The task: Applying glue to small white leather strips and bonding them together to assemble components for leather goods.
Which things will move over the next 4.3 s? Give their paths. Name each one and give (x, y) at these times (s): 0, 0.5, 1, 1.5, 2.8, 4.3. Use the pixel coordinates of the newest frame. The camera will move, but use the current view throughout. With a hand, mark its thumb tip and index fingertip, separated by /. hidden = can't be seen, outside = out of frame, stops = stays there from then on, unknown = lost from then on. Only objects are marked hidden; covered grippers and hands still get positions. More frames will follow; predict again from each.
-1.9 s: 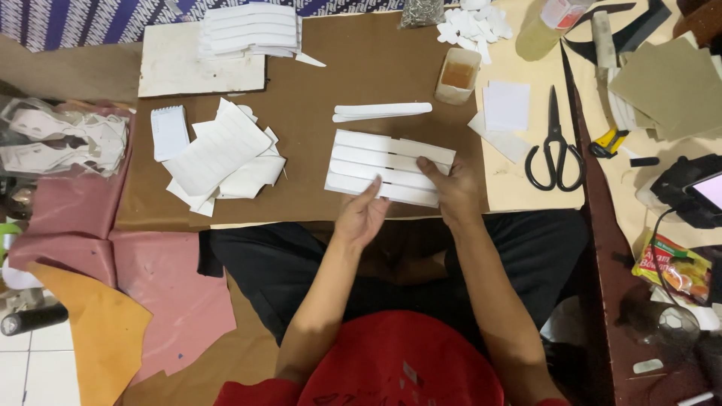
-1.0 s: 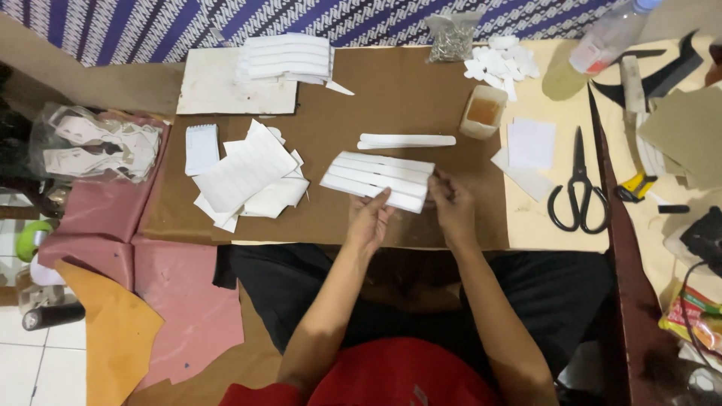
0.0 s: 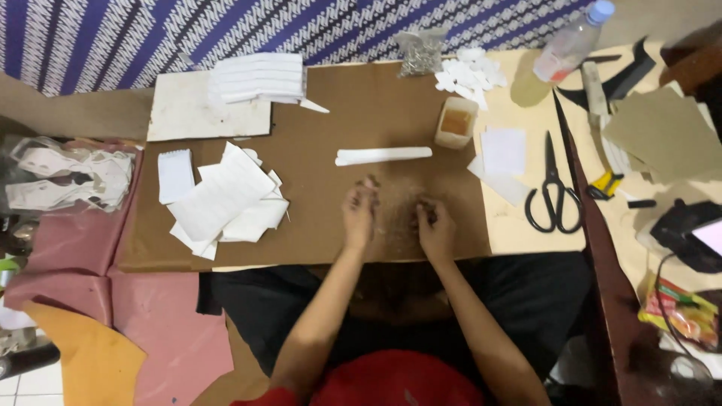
bundle of long white strips: (384, 155) (384, 155) (384, 155) (384, 155) (381, 152) (374, 166)
left hand: (370, 185)/(375, 190) (398, 218)/(403, 218) (391, 211)/(396, 207) (388, 213)/(393, 209) (348, 152)/(351, 145) (329, 150)/(334, 155)
right hand: (418, 207)/(420, 205) (416, 218)/(415, 217) (420, 214)/(424, 209) (481, 154)/(530, 132) (405, 150)/(402, 146) (408, 157)/(415, 146)

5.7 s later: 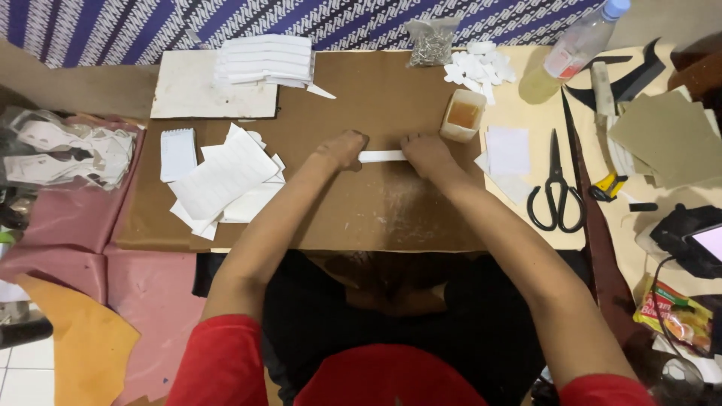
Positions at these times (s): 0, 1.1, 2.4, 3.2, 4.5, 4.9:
bundle of long white strips: (382, 156) (387, 159) (373, 139) stops
small white square piece: hidden hidden hidden (441, 195) (422, 197) (420, 201)
small white square piece: (508, 150) (508, 150) (505, 142) (441, 195) (424, 197) (420, 201)
left hand: (356, 165)/(359, 153) (369, 168)/(364, 155) (355, 147)/(355, 134) (421, 190)/(420, 186) (412, 216)/(411, 209) (411, 214)/(411, 209)
right hand: (417, 155)/(409, 145) (409, 165)/(411, 150) (487, 147)/(532, 130) (417, 219)/(467, 185) (423, 222)/(424, 215) (422, 219)/(422, 212)

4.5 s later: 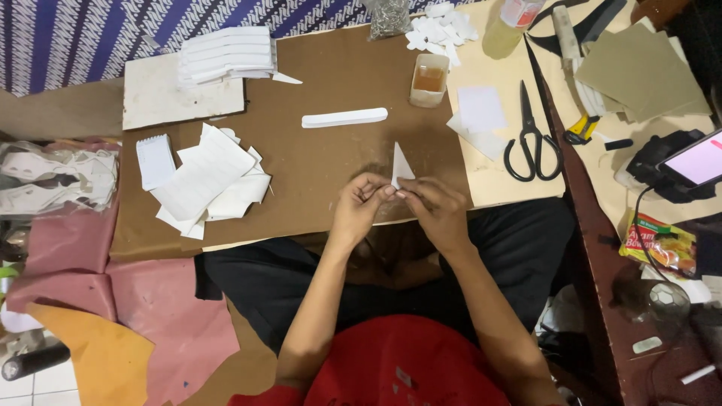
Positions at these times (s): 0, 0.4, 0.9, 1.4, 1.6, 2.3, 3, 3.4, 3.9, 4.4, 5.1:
small white square piece: (400, 168) (400, 172) (405, 167) (388, 180) (403, 180) (395, 174) (410, 182) (387, 171) (383, 190) (385, 191) (409, 183)
small white square piece: (403, 168) (400, 173) (404, 167) (397, 201) (410, 182) (404, 187) (462, 144) (499, 112) (496, 80) (506, 91) (504, 94)
left hand: (394, 189)/(393, 183) (394, 187)/(393, 183) (392, 186)/(391, 185) (397, 199)/(394, 196) (395, 194)/(394, 191) (402, 187)/(404, 203) (387, 189)/(401, 201) (364, 191)/(371, 189) (353, 189)/(367, 175) (380, 175)/(376, 174) (398, 190)/(389, 183)
right hand: (402, 192)/(402, 184) (402, 189)/(401, 183) (404, 191)/(401, 183) (406, 195)/(406, 192) (428, 178)/(430, 176) (397, 190)/(411, 197) (488, 135)/(492, 143) (505, 111)/(536, 94) (514, 77)/(539, 74) (493, 102)/(529, 83) (422, 187)/(437, 174)

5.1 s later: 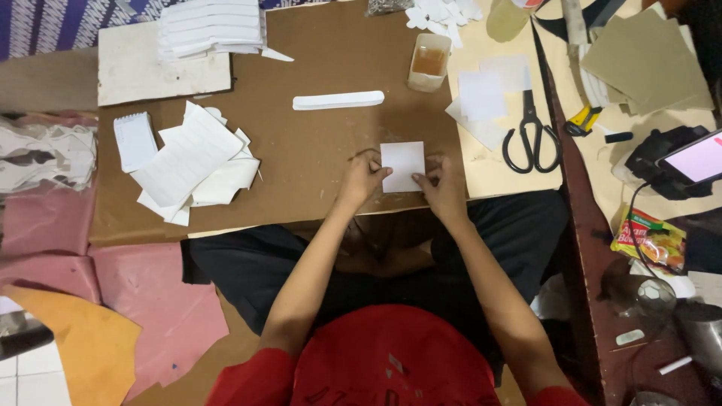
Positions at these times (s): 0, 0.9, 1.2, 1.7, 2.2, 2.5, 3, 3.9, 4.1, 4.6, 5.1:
small white square piece: (403, 167) (420, 144) (469, 151) (470, 144) stops
small white square piece: (507, 74) (510, 75) (525, 68) (416, 138) (387, 173) (388, 174) (391, 172) (387, 163) (393, 175) stops
left hand: (391, 172)/(382, 164) (404, 147)/(399, 144) (449, 157)/(451, 154) (382, 123)/(398, 135) (376, 170)/(369, 175) (387, 194)/(366, 148) (393, 200)/(388, 156) (391, 191)/(393, 179) (401, 203)/(397, 191) (387, 204)/(392, 172) (392, 203)/(391, 170)
right hand: (416, 171)/(432, 157) (508, 84)/(548, 59) (539, 72)/(567, 50) (431, 152)/(426, 160) (415, 78)/(437, 50) (415, 74)/(444, 59) (438, 65)/(448, 67) (446, 70)/(455, 71) (448, 70)/(456, 72) (447, 72)/(455, 73) (447, 73)/(458, 79)

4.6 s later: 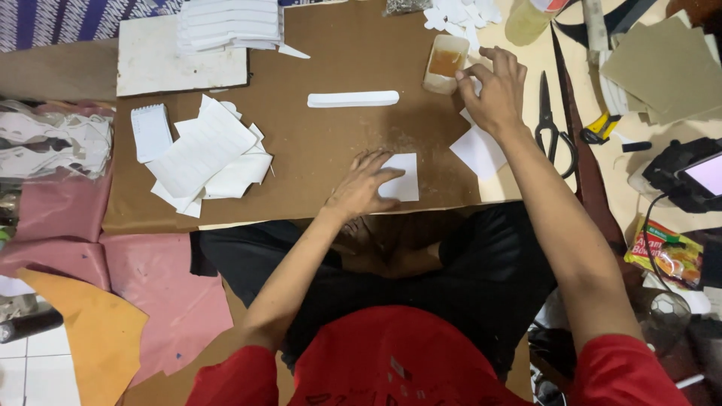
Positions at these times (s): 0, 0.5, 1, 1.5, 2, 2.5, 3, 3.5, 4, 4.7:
left hand: (394, 205)/(400, 172) (399, 204)/(400, 171) (384, 200)/(370, 170) (382, 202)/(368, 179) (382, 202)/(368, 180) (383, 206)/(366, 181) (381, 216)/(367, 181) stops
right hand: (461, 74)/(469, 75) (461, 75)/(472, 82) (397, 175)/(384, 161) (395, 176)/(381, 160) (394, 170)/(377, 158) (398, 175)/(382, 165) (402, 200)/(383, 186) (397, 214)/(377, 199) (400, 217)/(380, 202) (404, 213)/(386, 197)

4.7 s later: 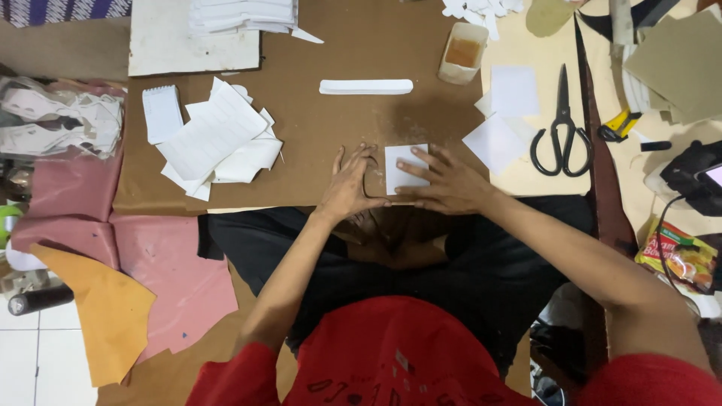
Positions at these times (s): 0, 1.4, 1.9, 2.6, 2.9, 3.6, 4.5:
left hand: (388, 207)/(375, 169) (390, 206)/(376, 165) (390, 189)/(375, 152) (373, 165)/(378, 150) (376, 167)/(384, 147) (381, 162)/(383, 150) (379, 160)/(380, 154)
right hand: (414, 204)/(396, 188) (409, 206)/(392, 190) (456, 72)/(466, 53) (462, 60)/(473, 69) (464, 77)/(474, 94) (436, 164)/(424, 145) (437, 175)/(420, 164)

